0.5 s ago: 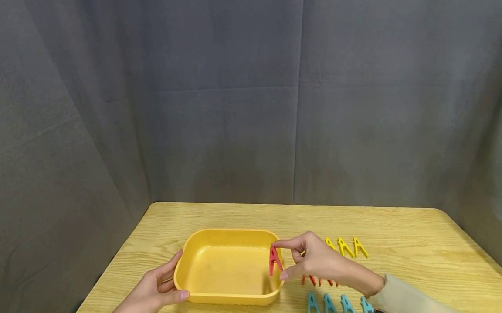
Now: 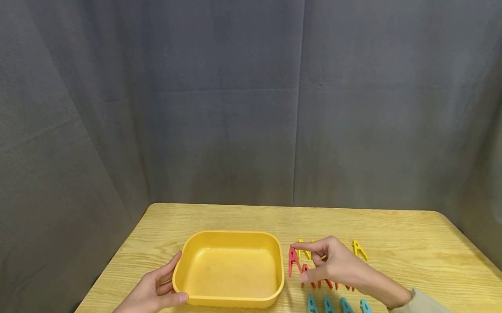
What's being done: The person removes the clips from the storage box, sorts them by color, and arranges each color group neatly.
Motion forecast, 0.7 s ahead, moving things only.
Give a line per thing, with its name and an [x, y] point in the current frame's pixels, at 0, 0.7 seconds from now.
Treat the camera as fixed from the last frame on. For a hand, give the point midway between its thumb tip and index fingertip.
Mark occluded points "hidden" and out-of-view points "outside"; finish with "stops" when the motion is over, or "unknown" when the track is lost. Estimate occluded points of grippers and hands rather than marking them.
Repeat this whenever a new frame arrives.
red plastic clothespin: [294, 260] [341, 265]
right hand: [295, 253] [339, 256]

